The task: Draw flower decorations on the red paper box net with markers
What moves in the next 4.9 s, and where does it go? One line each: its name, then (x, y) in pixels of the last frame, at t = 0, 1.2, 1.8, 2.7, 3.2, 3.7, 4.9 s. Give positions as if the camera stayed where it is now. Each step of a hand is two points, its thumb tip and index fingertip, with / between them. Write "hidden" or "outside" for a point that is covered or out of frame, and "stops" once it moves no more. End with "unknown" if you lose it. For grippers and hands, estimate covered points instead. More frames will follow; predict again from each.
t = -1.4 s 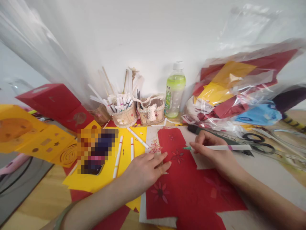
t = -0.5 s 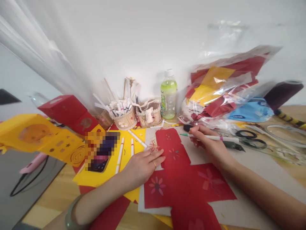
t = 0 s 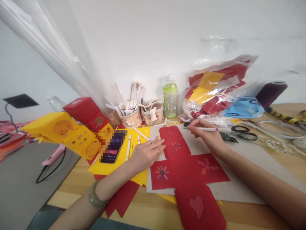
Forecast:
white marker with green tip and pink band: (200, 129) (189, 132) stops
right hand: (187, 126)/(192, 128) (175, 133)/(182, 135) stops

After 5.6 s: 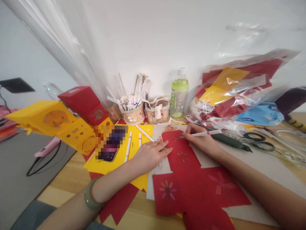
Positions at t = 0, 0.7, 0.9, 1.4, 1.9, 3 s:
white marker with green tip and pink band: (200, 134) (200, 135) (200, 135) (202, 128) (201, 131) (204, 132)
left hand: (162, 153)/(169, 149) (162, 153)/(170, 149) (162, 153)/(169, 149) (162, 152)/(170, 146) (162, 152)/(169, 148) (136, 157)/(149, 150)
right hand: (184, 134)/(190, 137) (183, 136)/(190, 138) (183, 135)/(190, 137) (189, 124)/(193, 128) (185, 129)/(193, 132) (192, 122)/(192, 134)

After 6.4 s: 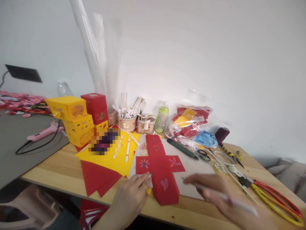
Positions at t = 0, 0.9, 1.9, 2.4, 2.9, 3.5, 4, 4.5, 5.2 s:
white marker with green tip and pink band: hidden (180, 143) (169, 140) (169, 142) (170, 144) (171, 148) stops
left hand: (142, 185)/(152, 179) (148, 185)/(156, 179) (145, 149)/(151, 149) (144, 152)/(148, 154) (144, 152)/(148, 155) (144, 154)/(151, 156) stops

